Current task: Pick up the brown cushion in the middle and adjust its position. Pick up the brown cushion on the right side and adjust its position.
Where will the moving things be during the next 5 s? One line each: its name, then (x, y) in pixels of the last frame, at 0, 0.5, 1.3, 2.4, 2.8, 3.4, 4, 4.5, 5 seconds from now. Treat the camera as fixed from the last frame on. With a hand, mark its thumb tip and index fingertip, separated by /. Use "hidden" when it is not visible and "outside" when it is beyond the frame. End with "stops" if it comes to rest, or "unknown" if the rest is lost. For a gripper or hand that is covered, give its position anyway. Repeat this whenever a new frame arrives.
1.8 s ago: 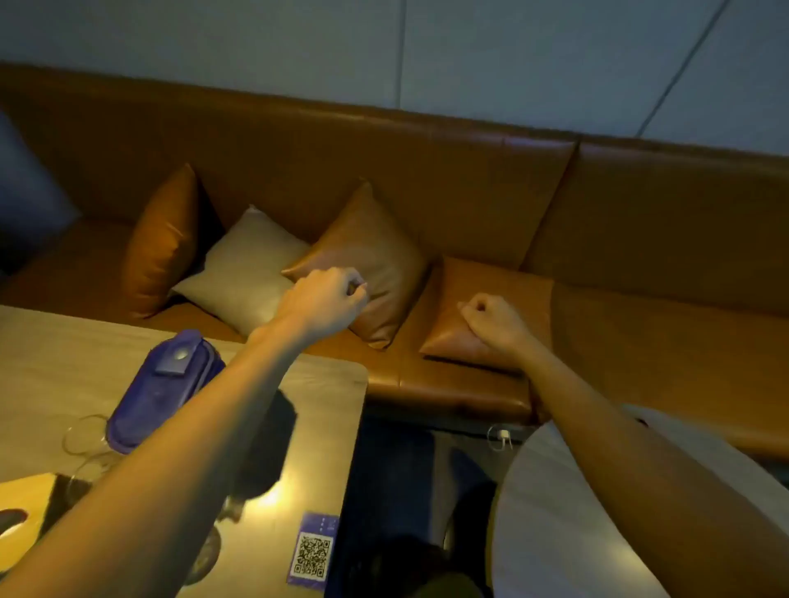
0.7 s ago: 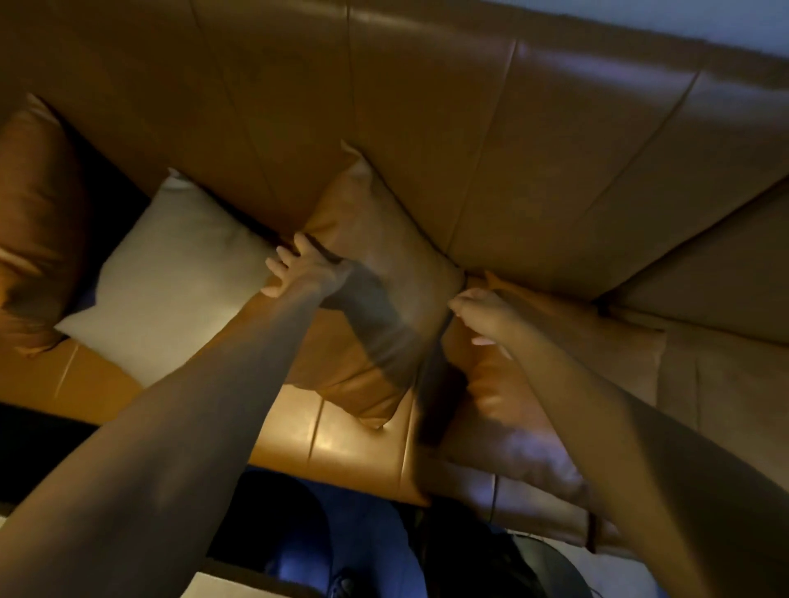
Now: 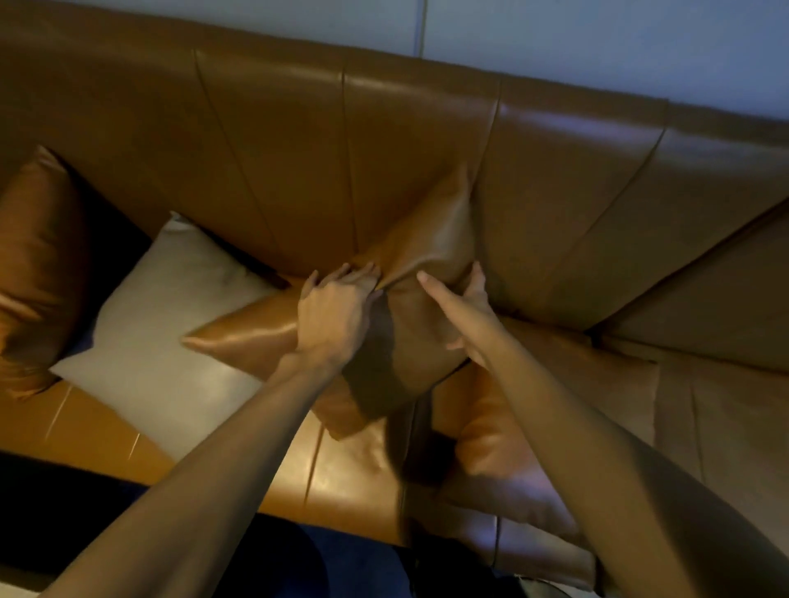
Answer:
large brown leather cushion: (376, 318) (397, 322) (420, 307) (413, 289) stops
small brown leather cushion: (555, 425) (555, 425) (555, 425) (555, 425) (577, 405) (612, 372) (629, 339) (636, 312) (636, 312)
left hand: (377, 286)/(377, 267) (401, 316)/(430, 291) (329, 219)/(295, 237) (589, 297)/(582, 301) unknown
right hand: (417, 272)/(473, 263) (479, 258)/(522, 292) (527, 292)/(539, 294) (611, 357)/(609, 360) unknown

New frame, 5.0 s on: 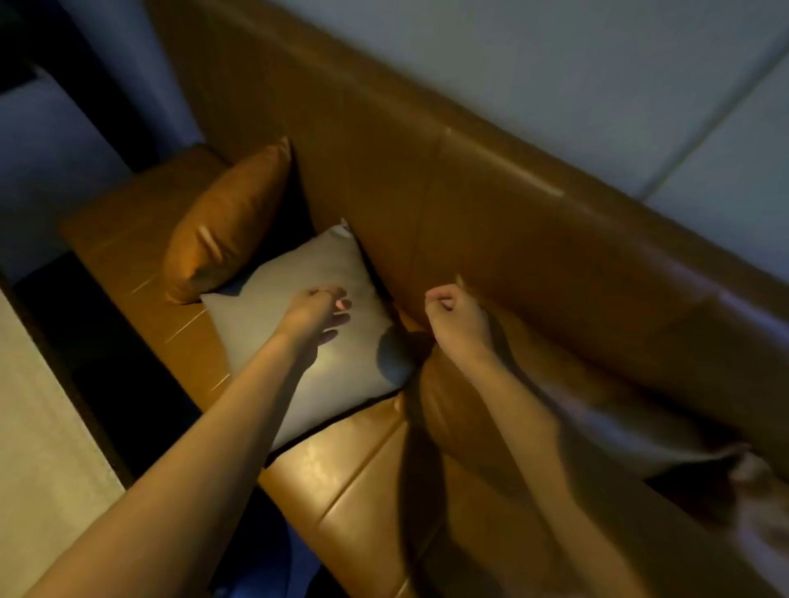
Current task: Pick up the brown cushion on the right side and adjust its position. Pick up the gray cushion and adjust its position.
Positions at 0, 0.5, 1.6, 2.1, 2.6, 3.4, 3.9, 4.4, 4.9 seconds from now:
gray cushion: (314, 333) (314, 333) (315, 320) (339, 275) (352, 278) (368, 286) (372, 282) (376, 284) (378, 287)
orange-brown leather cushion: (228, 222) (228, 222) (228, 222) (228, 222) (228, 222) (214, 229) (187, 156) (213, 144) (262, 189)
left hand: (341, 292)/(349, 294) (250, 283)/(240, 304) (219, 318)/(224, 326) (277, 278)/(286, 281) (214, 249)/(228, 253) (224, 236)/(204, 222) (165, 144)/(160, 157) (236, 118)/(220, 142) (300, 168)/(291, 175)
right hand: (431, 296)/(423, 294) (344, 276)/(363, 272) (319, 252)/(349, 252) (331, 214)/(341, 221) (335, 219)/(360, 209) (326, 208)/(355, 192) (318, 194)/(339, 172) (318, 196)/(336, 171) (403, 220)/(411, 218)

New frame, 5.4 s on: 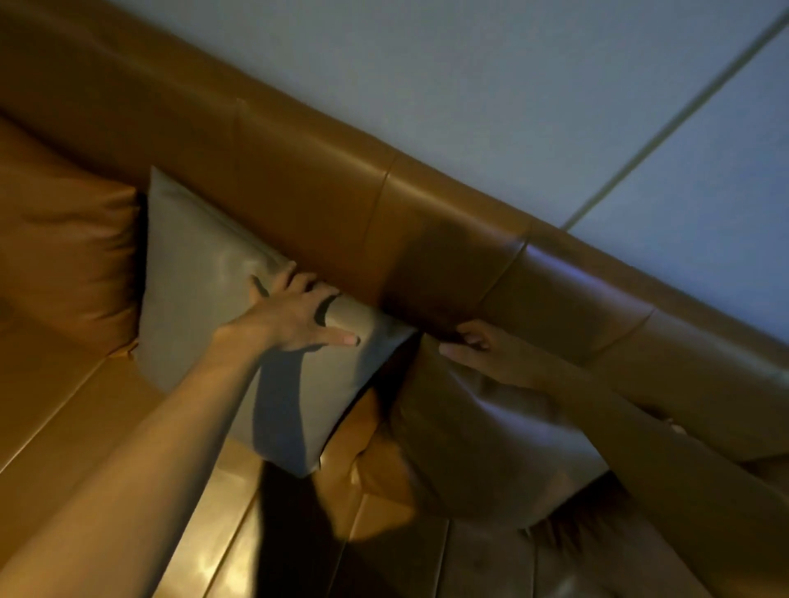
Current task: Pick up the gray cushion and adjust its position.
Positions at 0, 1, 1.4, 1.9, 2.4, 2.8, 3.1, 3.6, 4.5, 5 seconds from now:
large brown leather cushion: (487, 444) (480, 436) (476, 438) (476, 438) (493, 444) (481, 427) (474, 430) (461, 427) (431, 413) (431, 413)
small brown leather cushion: (653, 530) (653, 530) (653, 530) (653, 530) (653, 530) (720, 535) outside outside (773, 558) outside
gray cushion: (253, 327) (284, 333) (283, 335) (283, 336) (235, 332) stops
left hand: (359, 335)/(342, 288) (384, 336)/(379, 302) (377, 334)/(369, 308) (370, 332)/(356, 316) (513, 359)/(504, 306) (590, 461)/(585, 391) (586, 467)/(590, 387) (575, 454)/(592, 391) (696, 507)/(683, 435) (711, 498)/(716, 458)
right hand: (444, 344)/(454, 327) (482, 388)/(480, 370) (485, 386)/(480, 367) (489, 386)/(485, 367) (531, 378)/(533, 371) (632, 455)/(640, 440) (672, 474)/(701, 444) (728, 493)/(729, 475) outside outside

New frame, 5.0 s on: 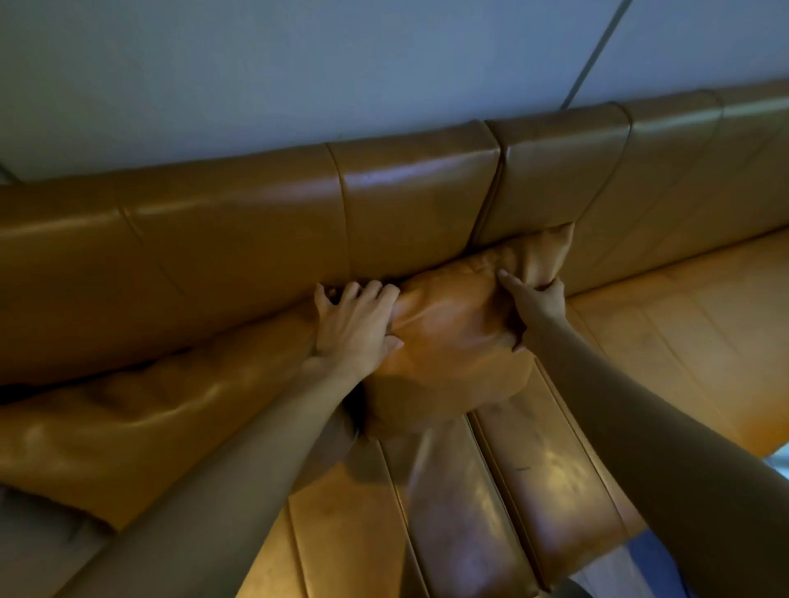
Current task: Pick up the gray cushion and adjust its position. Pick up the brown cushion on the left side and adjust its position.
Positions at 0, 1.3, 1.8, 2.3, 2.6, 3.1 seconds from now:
gray cushion: (37, 543) (37, 543) outside outside stops
left hand: (405, 335)/(395, 292) outside outside outside outside outside
right hand: (497, 271)/(541, 281) outside outside outside outside outside

